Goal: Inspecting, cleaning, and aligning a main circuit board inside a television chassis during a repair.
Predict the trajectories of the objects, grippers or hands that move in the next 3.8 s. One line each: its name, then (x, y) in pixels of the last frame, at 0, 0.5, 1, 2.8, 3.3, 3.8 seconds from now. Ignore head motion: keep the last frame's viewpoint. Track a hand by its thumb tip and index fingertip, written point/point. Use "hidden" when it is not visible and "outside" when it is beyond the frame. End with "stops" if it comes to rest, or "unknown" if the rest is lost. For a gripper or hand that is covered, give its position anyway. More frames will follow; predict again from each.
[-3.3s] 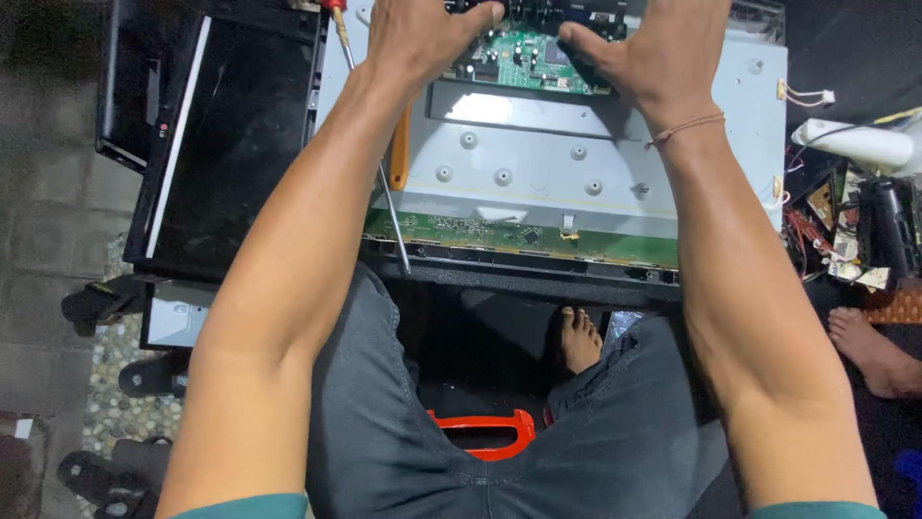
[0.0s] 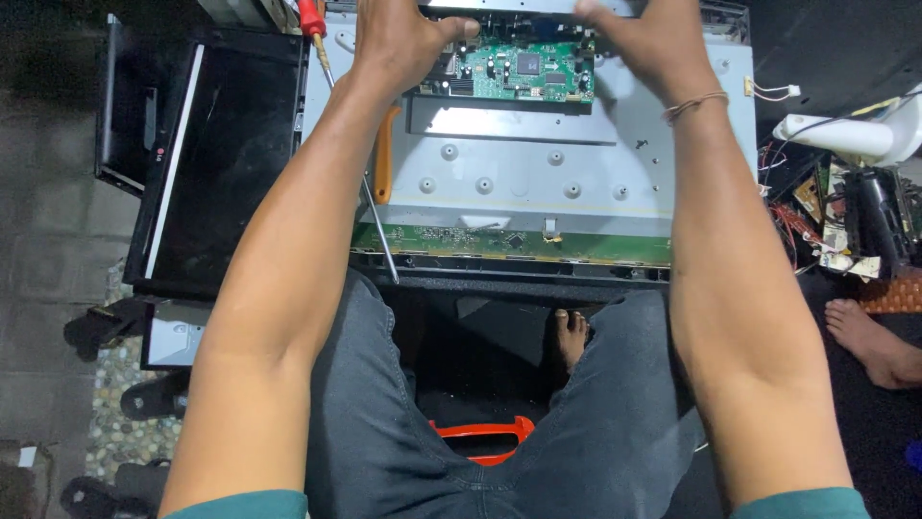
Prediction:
perforated gray metal bracket: (516, 13) (519, 8) (516, 6) outside outside outside
left hand: (474, 21)/outside (471, 20)/outside (426, 1)/outside outside outside outside

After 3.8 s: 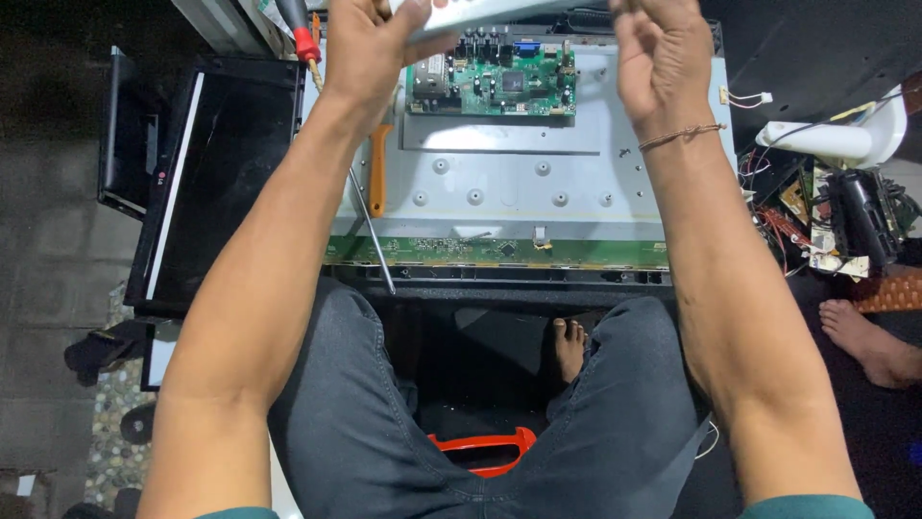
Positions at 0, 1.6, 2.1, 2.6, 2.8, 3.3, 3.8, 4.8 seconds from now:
perforated gray metal bracket: (504, 7) (507, 11) (496, 18) (493, 23) (490, 24) (489, 25) (490, 26) (505, 14)
right hand: outside outside/(617, 9) outside/(615, 7) (595, 19)/(595, 30) (587, 21)/(583, 28) (589, 21)/(592, 42) (599, 23)/(592, 29) outside

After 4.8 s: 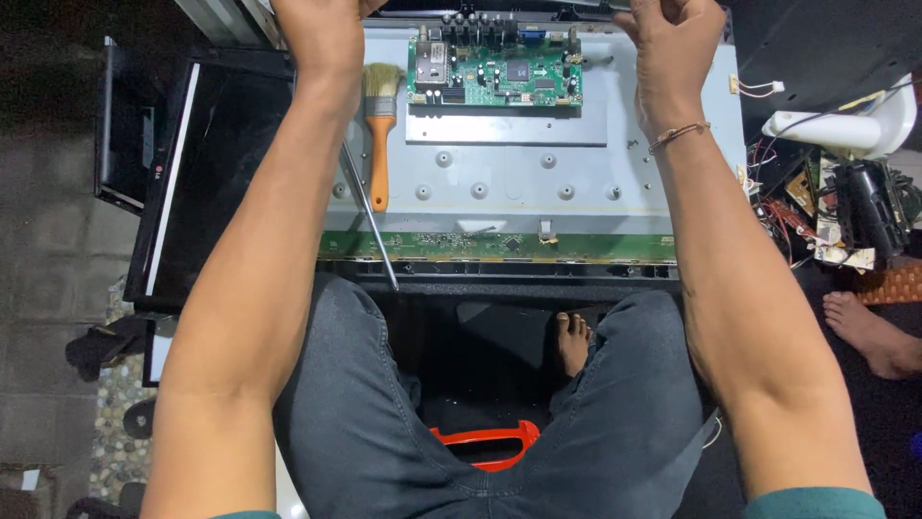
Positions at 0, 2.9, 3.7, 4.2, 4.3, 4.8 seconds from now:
perforated gray metal bracket: (504, 4) outside outside (502, 0) (502, 1) (510, 8)
left hand: outside outside outside outside outside (393, 4)/outside
right hand: outside outside outside (615, 4)/(601, 16) (613, 3)/(601, 15) (617, 15)/(619, 30)

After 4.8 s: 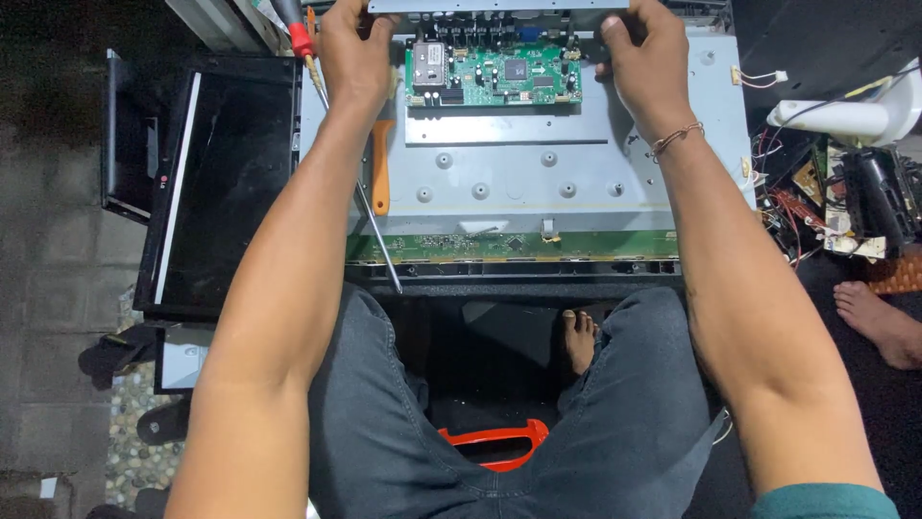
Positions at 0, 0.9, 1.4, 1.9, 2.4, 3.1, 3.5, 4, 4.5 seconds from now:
perforated gray metal bracket: (501, 13) (503, 22) (501, 23) (501, 22) (503, 22) (500, 16) (494, 15) (463, 17) hidden
left hand: (385, 13)/(391, 6) (396, 24)/(393, 5) (392, 26)/(388, 16) (386, 31)/(390, 8) (387, 38)/(400, 9) (383, 34)/outside (381, 28)/(377, 8) (387, 23)/(382, 9) (390, 17)/(390, 23)
right hand: (609, 17)/(611, 31) (620, 33)/(624, 48) (616, 35)/(626, 51) (608, 34)/(618, 42) (595, 27)/(608, 54) (562, 44)/(586, 38) (562, 44)/(582, 44) (558, 45)/(578, 61) (556, 50)/(579, 60)

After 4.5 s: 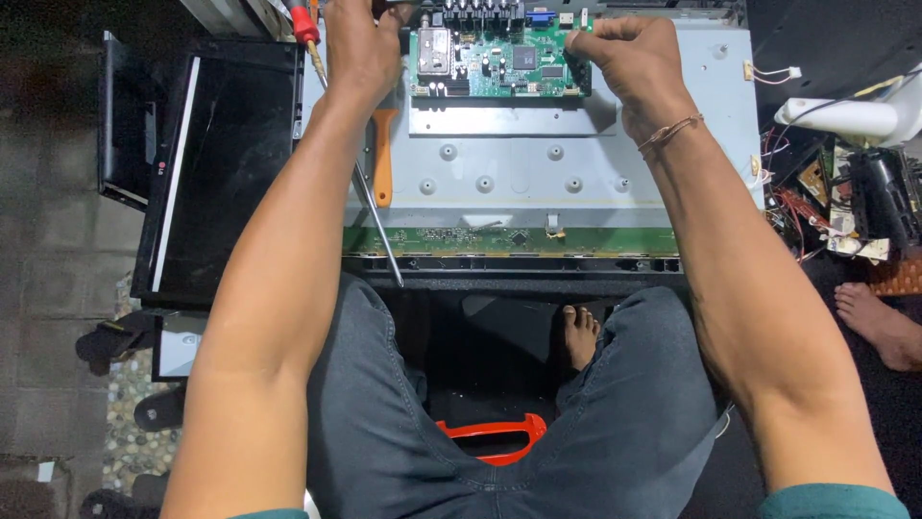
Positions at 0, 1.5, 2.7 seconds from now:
right hand: (565, 39)/(588, 50) (563, 38)/(604, 62) (557, 33)/(592, 65)

